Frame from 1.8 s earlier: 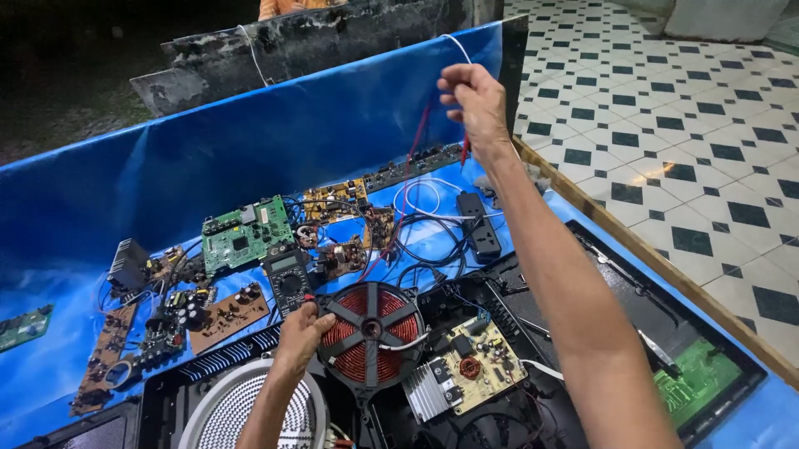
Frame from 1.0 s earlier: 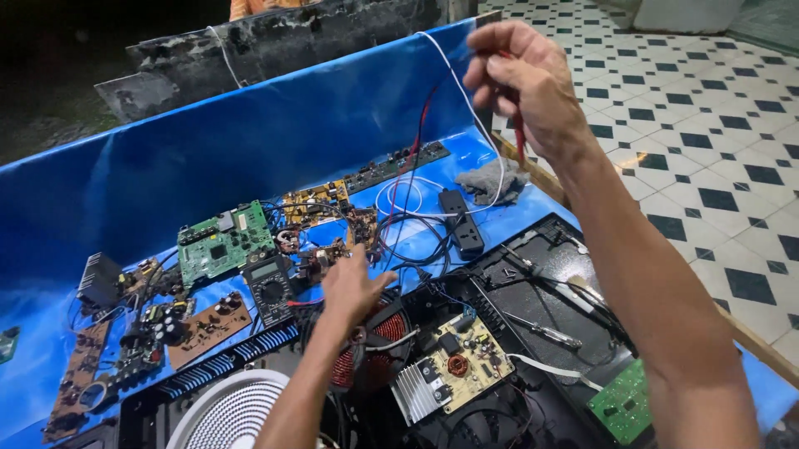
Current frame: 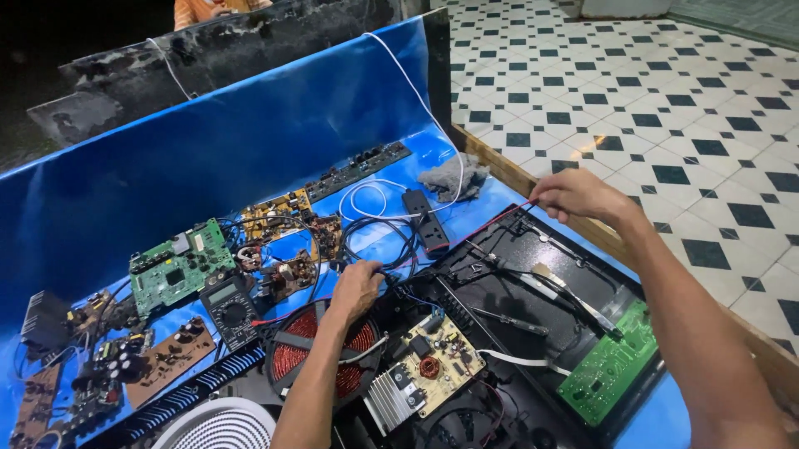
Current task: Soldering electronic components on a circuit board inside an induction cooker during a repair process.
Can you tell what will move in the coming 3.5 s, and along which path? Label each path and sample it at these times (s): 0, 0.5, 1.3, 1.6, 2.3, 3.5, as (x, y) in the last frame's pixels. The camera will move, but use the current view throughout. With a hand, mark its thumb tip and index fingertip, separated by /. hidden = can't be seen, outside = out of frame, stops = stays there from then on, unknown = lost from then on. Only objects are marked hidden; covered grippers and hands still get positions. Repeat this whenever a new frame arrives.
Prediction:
red and black multimeter probes: (544, 201) (551, 218) (547, 249) (537, 248) (541, 256) (541, 256)
left hand: (382, 276)/(384, 269) (432, 293)/(426, 276) (401, 314)/(401, 306) (394, 318)/(394, 313) (365, 386)/(369, 368) unknown
right hand: (543, 197)/(532, 203) (541, 212)/(540, 212) (518, 206)/(516, 205) (514, 213)/(514, 211) (571, 248)/(567, 246) (579, 296)/(580, 294)

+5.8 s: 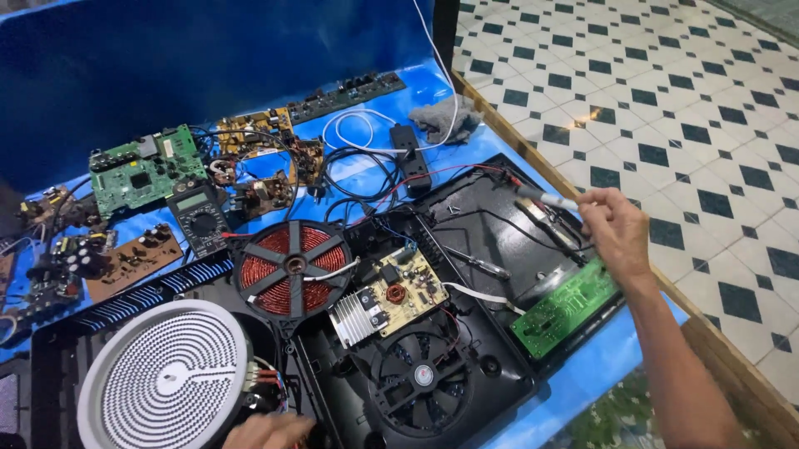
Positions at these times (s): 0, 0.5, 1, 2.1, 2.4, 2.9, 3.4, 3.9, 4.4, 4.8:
grey and white soldering iron: (553, 201) (526, 37) outside (492, 92) (529, 105) (540, 121) (640, 110) (687, 179) (688, 220) (636, 200)
left hand: (310, 444)/(320, 415) (428, 221)/(413, 179) (380, 161)/(373, 175) (214, 120)/(227, 120) (226, 100)/(241, 97) (243, 92)/(260, 86) (327, 199)/(342, 197) (336, 200)/(337, 198) (353, 196)/(322, 210) (351, 189)/(334, 208)
right hand: (584, 205)/(577, 202) (581, 64)/(557, 61) outside (525, 94)/(516, 55) (563, 73)/(551, 64) (568, 81)/(555, 79) (677, 25)/(664, 1) (734, 122)/(698, 109) (718, 168)/(687, 168) (629, 188)/(616, 165)

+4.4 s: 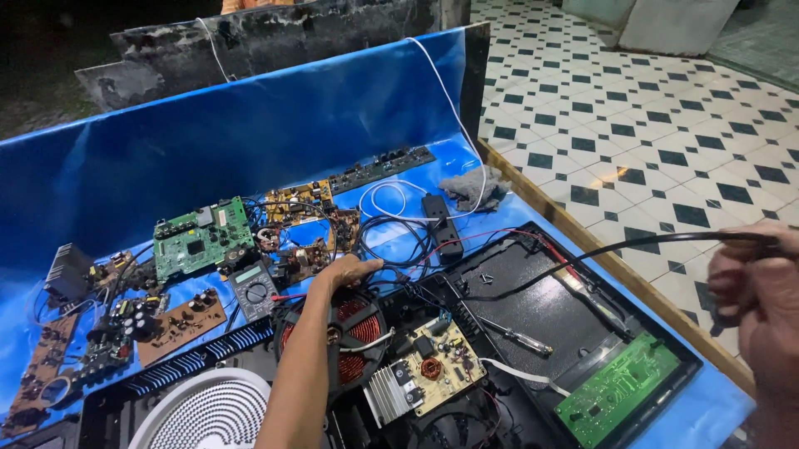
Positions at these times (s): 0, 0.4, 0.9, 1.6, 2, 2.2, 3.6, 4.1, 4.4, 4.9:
grey and white soldering iron: (730, 299) (671, 280) (500, 252) (407, 277) (411, 277) (393, 246) hidden hidden hidden (156, 288)
left hand: (385, 261)/(355, 274) (384, 255)/(367, 272) (368, 245)/(367, 249) (386, 226)/(383, 243) (402, 235)/(394, 244) (386, 216)/(383, 225) unknown
right hand: (754, 246)/(721, 245) (663, 265)/(647, 242) (506, 252)/(476, 242) (383, 253)/(388, 229) (387, 256)/(389, 245) (401, 271)/(403, 268) (440, 311)/(430, 275) (345, 289)/(346, 264) (414, 229)/(411, 239) (560, 189)/(559, 205)

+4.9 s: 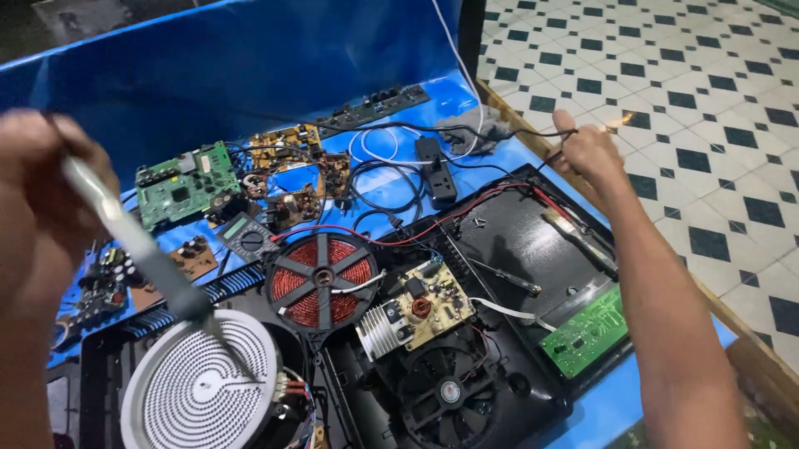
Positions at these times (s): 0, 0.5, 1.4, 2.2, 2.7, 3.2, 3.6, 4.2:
grey and white soldering iron: (135, 239) (237, 365) (230, 396) outside outside outside outside (758, 297)
left hand: (54, 124)/(50, 132) (260, 298)/(270, 327) (154, 322)/(184, 334) outside/(53, 445) outside outside outside outside
right hand: (569, 133)/(567, 151) (624, 124)/(614, 130) (502, 166)/(494, 170) (507, 281)/(505, 278) (521, 295)/(494, 315) outside/(339, 433) outside (752, 313)/(754, 303)

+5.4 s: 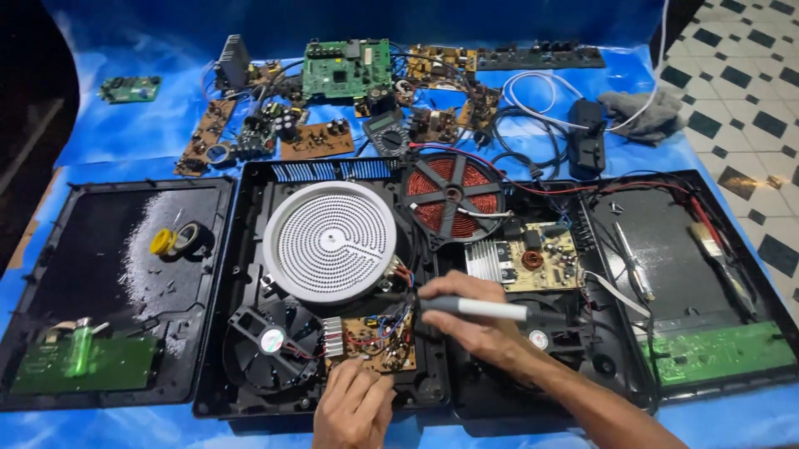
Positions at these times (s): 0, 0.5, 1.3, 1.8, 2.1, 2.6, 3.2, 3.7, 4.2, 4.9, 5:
grey and white soldering iron: (472, 307) (483, 266) (469, 296) (469, 285) (462, 276) (414, 268) (412, 263) (415, 266) (412, 274) (434, 259) (433, 259)
left hand: (393, 388)/(391, 382) (384, 397)/(385, 394) (370, 310)/(368, 306) (366, 313)/(367, 313) (365, 311)/(365, 313) (362, 312)/(363, 312) (361, 313)/(361, 310) (360, 313)/(361, 309) (359, 310)/(360, 306) (354, 308)/(344, 309) (352, 306)/(341, 308)
right hand: (427, 316)/(422, 298) (447, 270)/(446, 263) (429, 301)/(429, 280) (429, 293)/(427, 275) (425, 288)/(420, 273) (382, 285)/(387, 276) (385, 274)/(393, 270) (386, 278)/(394, 271) (384, 283)/(390, 275) (401, 273)/(403, 268) (399, 273)/(400, 268)

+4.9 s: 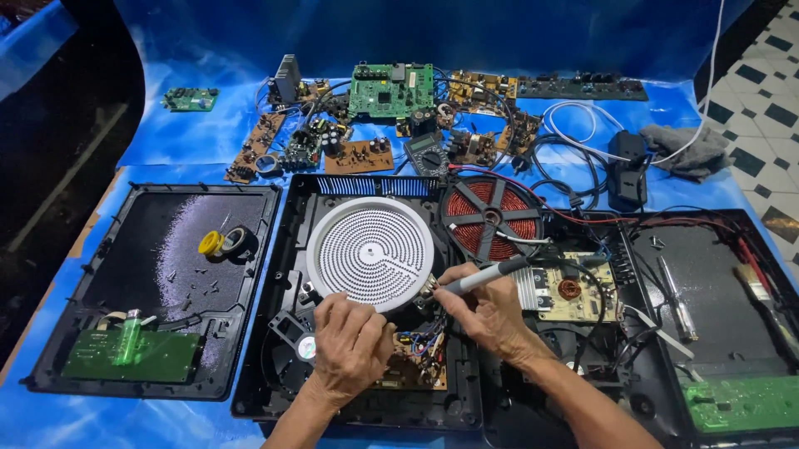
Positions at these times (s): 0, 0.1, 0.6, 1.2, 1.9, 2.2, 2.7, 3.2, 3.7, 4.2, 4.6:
grey and white soldering iron: (472, 281) (471, 280) (473, 280) (477, 282) (459, 305) (519, 275) (489, 270) (500, 282) (496, 289) (496, 292) (507, 284)
left hand: (392, 323)/(382, 322) (390, 321)/(379, 321) (357, 318)/(360, 336) (362, 314)/(363, 337) (381, 321)/(384, 328) (398, 345)/(394, 328) (464, 418)/(456, 387) (457, 410)/(449, 404) (467, 420)/(446, 408) stops
right hand: (439, 292)/(440, 287) (437, 292)/(437, 287) (437, 293)/(439, 285) (439, 294)/(441, 284) (425, 309)/(429, 296) (462, 284)/(461, 277) (453, 278)/(455, 273) (450, 273)/(465, 283) (452, 273)/(470, 289) (451, 276)/(466, 291) (458, 270)/(472, 286)

